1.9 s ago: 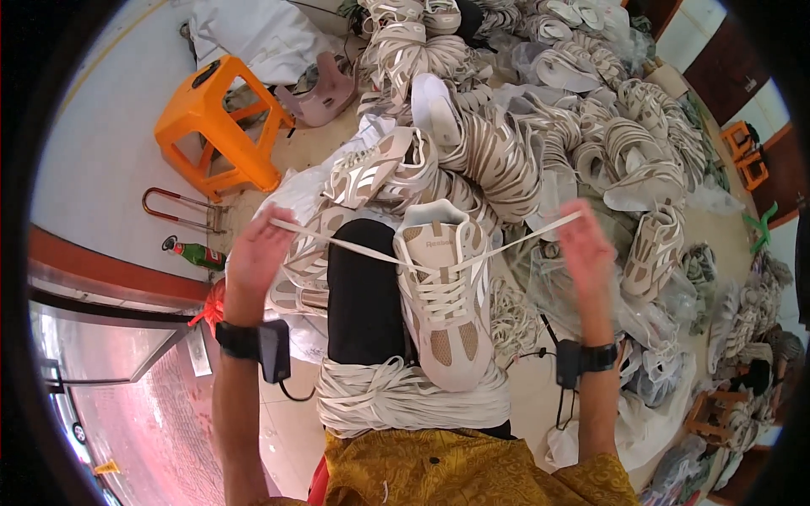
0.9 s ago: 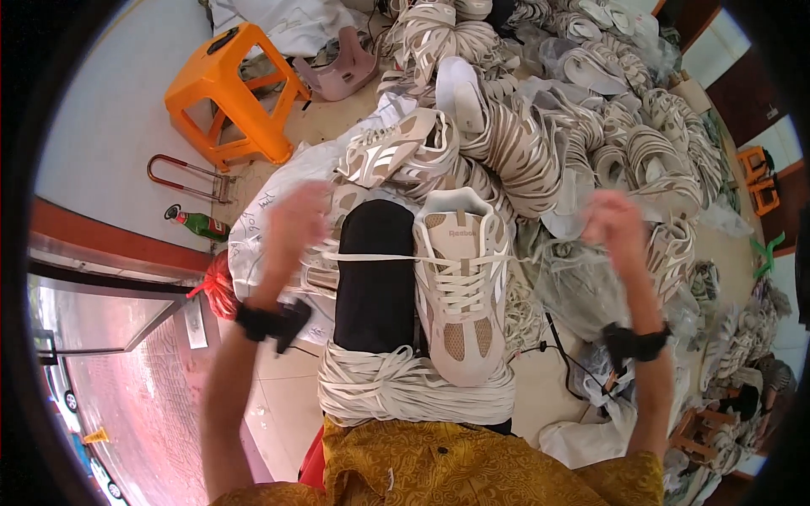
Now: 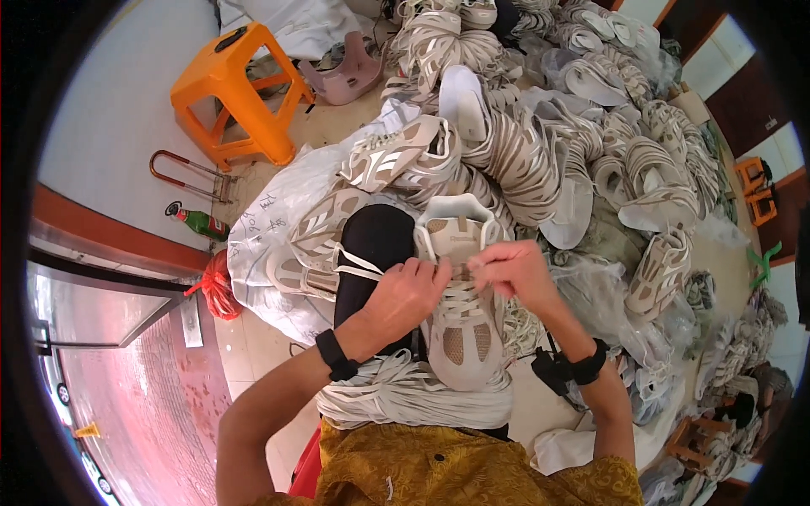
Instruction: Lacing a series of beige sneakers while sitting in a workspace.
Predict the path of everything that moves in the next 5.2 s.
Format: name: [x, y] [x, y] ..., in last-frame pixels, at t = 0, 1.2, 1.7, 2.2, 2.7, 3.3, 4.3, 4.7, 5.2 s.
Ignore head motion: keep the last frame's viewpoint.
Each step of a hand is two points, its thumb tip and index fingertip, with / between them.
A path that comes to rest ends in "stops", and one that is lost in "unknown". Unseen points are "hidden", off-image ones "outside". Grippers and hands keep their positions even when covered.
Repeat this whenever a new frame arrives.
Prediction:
cream shoelace: [459, 291] [455, 294] [450, 297] [449, 296] [462, 287] [458, 274] [460, 274] [456, 285] [458, 291]
left hand: [430, 286]/[435, 273] [455, 254]/[451, 255] [466, 262]/[464, 262] [458, 270]/[450, 265] [440, 218]/[449, 219] [206, 204]/[212, 199] [365, 226]/[371, 219] [420, 261]/[421, 258] [429, 272]/[432, 259]
right hand: [477, 278]/[472, 274] [480, 272]/[486, 270] [486, 277]/[490, 276] [482, 268]/[475, 243] [463, 275]/[457, 270] [689, 208]/[682, 203] [526, 237]/[520, 230] [462, 277]/[463, 270] [466, 279]/[469, 272]

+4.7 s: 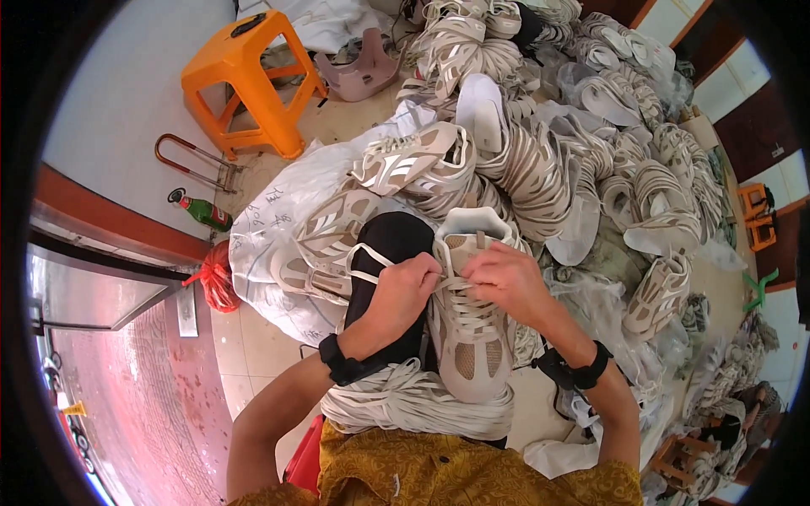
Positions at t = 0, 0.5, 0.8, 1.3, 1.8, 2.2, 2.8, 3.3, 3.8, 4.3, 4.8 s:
beige sneaker upper: [473, 306] [474, 307] [476, 314] [480, 314] [481, 317] [479, 319] [477, 319] [496, 320] [527, 334] [482, 310] [475, 309]
cream shoelace: [468, 300] [470, 305] [472, 312] [473, 309] [472, 315] [471, 321] [470, 319] [502, 318] [515, 313] [482, 300] [472, 304]
left hand: [433, 273]/[434, 270] [441, 284]/[445, 272] [444, 288]/[444, 282] [443, 303]/[432, 308] [480, 265]/[475, 260] [491, 268]/[489, 272] [489, 278]/[482, 282] [439, 275]/[443, 282] [182, 157]/[200, 133] [236, 177]/[241, 167] [416, 257]/[419, 253]
right hand: [475, 292]/[477, 286] [479, 295]/[482, 287] [484, 304]/[483, 290] [516, 280]/[509, 272] [506, 285]/[510, 284] [506, 294]/[512, 290] [507, 287]/[513, 285] [509, 286]/[513, 266] [660, 223]/[650, 217] [688, 223]/[684, 215] [474, 279]/[480, 274]

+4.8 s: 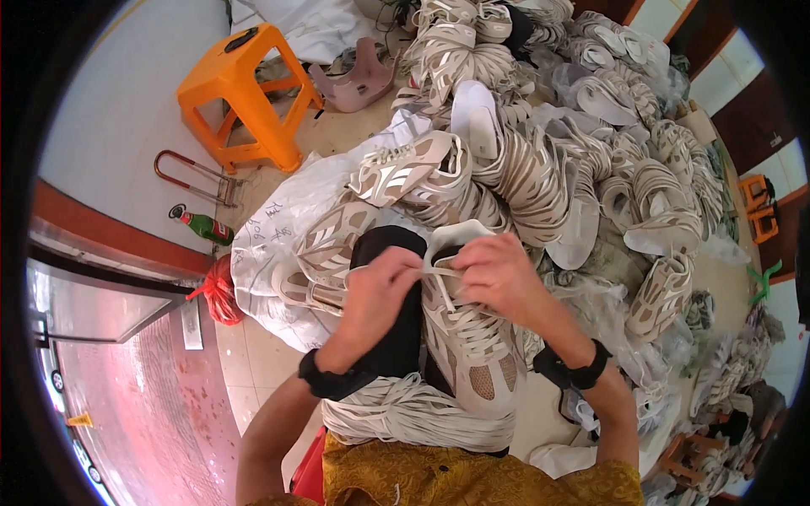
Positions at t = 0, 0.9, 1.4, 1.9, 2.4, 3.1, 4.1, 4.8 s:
cream shoelace: [468, 316] [472, 324] [479, 319] [477, 330] [472, 332] [475, 321] [471, 326] [469, 325]
left hand: [412, 270]/[415, 266] [429, 296]/[428, 290] [430, 305]/[440, 291] [436, 289]/[451, 271] [437, 298]/[450, 281] [429, 285]/[424, 289] [489, 271]/[486, 276] [483, 274]/[486, 280]
right hand: [469, 291]/[476, 286] [488, 314]/[483, 305] [517, 280]/[510, 277] [470, 305]/[469, 301] [462, 323]/[458, 315] [511, 286]/[508, 277] [506, 277]/[509, 280] [505, 292]/[511, 287]

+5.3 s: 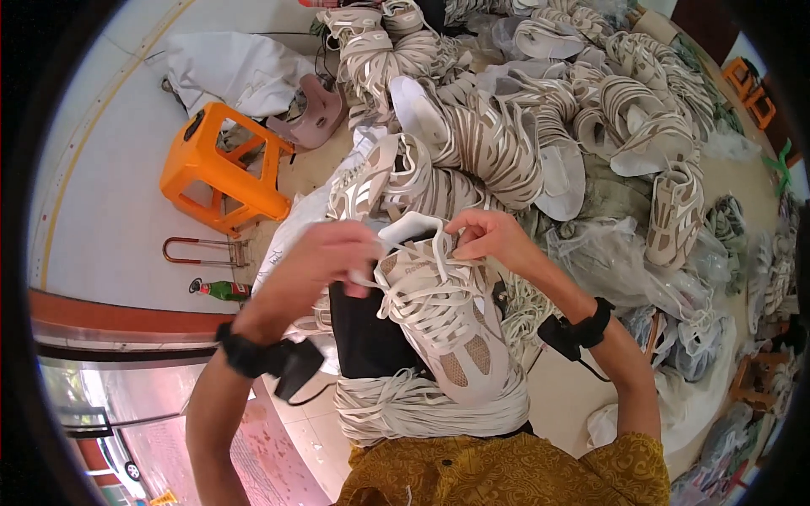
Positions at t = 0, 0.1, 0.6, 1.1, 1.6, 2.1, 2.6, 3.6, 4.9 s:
beige sneaker upper: [440, 307] [440, 310] [444, 296] [505, 211] [469, 163] [489, 158] [405, 158] [390, 247] [298, 284]
cream shoelace: [432, 304] [424, 323] [428, 301] [482, 196] [503, 173] [535, 181] [469, 204] hidden [264, 290]
beige sneaker upper: [364, 181] [364, 181] [364, 181] [364, 181] [364, 181] [362, 179] [356, 163] [344, 244] [282, 258]
left hand: [375, 245]/[376, 262] [268, 228]/[288, 226] [360, 225]/[362, 221] [363, 249]/[361, 244] [310, 248]/[314, 251] [347, 212]/[339, 209] [318, 182]/[323, 183] [292, 238]/[298, 206] [254, 293]/[253, 300]
right hand: [459, 255]/[452, 236] [460, 251]/[450, 236] [487, 275]/[471, 248] [523, 160]/[502, 151] [496, 117]/[487, 103] [544, 93]/[526, 79] [474, 134]/[459, 128] [389, 267]/[370, 235] [389, 249]/[369, 235]

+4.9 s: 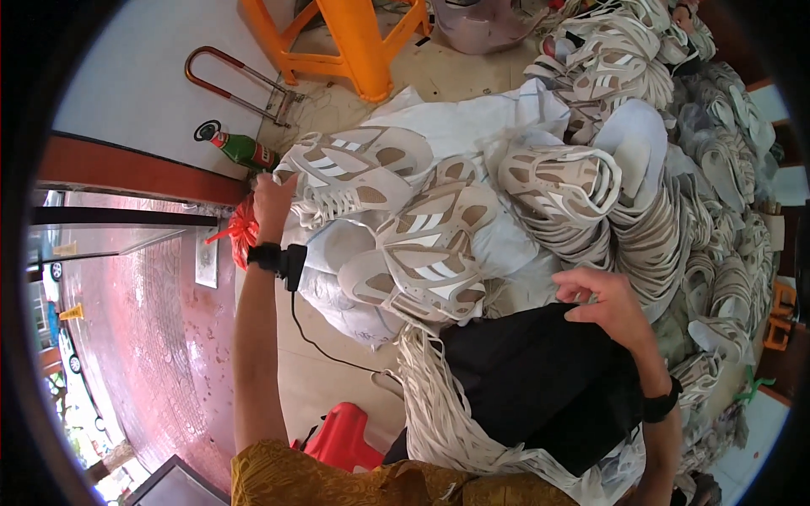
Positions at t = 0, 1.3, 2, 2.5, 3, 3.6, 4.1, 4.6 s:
beige sneaker upper: [354, 196] [339, 200] stops
beige sneaker upper: [354, 154] [395, 186] stops
beige sneaker upper: hidden [668, 461] [776, 365] [767, 404] [757, 436] [606, 398] [605, 406] [590, 405]
beige sneaker upper: [428, 253] hidden [474, 268] hidden hidden hidden hidden hidden
left hand: [294, 181]/[285, 187] outside/[700, 439] [459, 307]/[459, 277] unknown
right hand: [572, 316]/[559, 278] [667, 431]/[687, 413] unknown

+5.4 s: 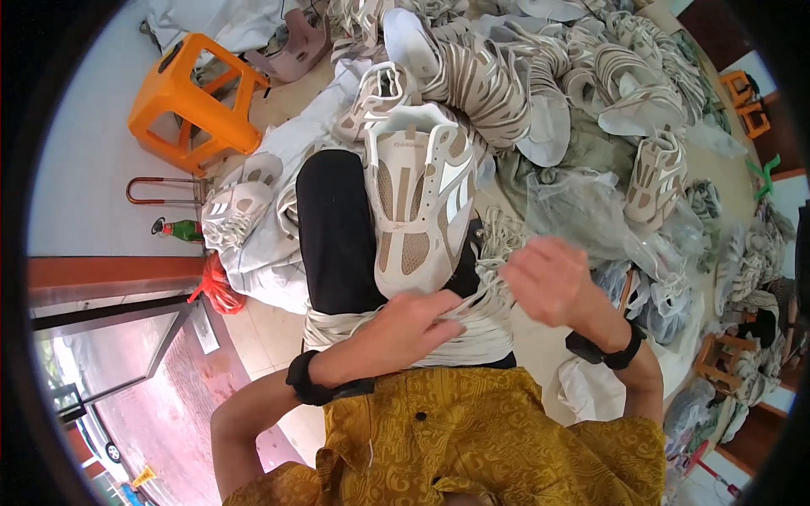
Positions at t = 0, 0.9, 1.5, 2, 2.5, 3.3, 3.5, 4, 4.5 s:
cream shoelace: [478, 296] [474, 237] [494, 214] [427, 277] [432, 222] [423, 223] [424, 221] [412, 223] [420, 220]
left hand: [461, 323]/[457, 311] [457, 246]/[443, 269] [390, 260]/[400, 278] [427, 297]/[423, 292] [432, 283]/[440, 252] stops
right hand: [519, 282]/[516, 272] [482, 280]/[469, 269] [611, 202]/[610, 183] [439, 281]/[442, 273] [447, 218]/[452, 216] [437, 223]/[442, 220] [438, 222]/[441, 223] [421, 211]/[421, 209] [435, 218]/[433, 216]

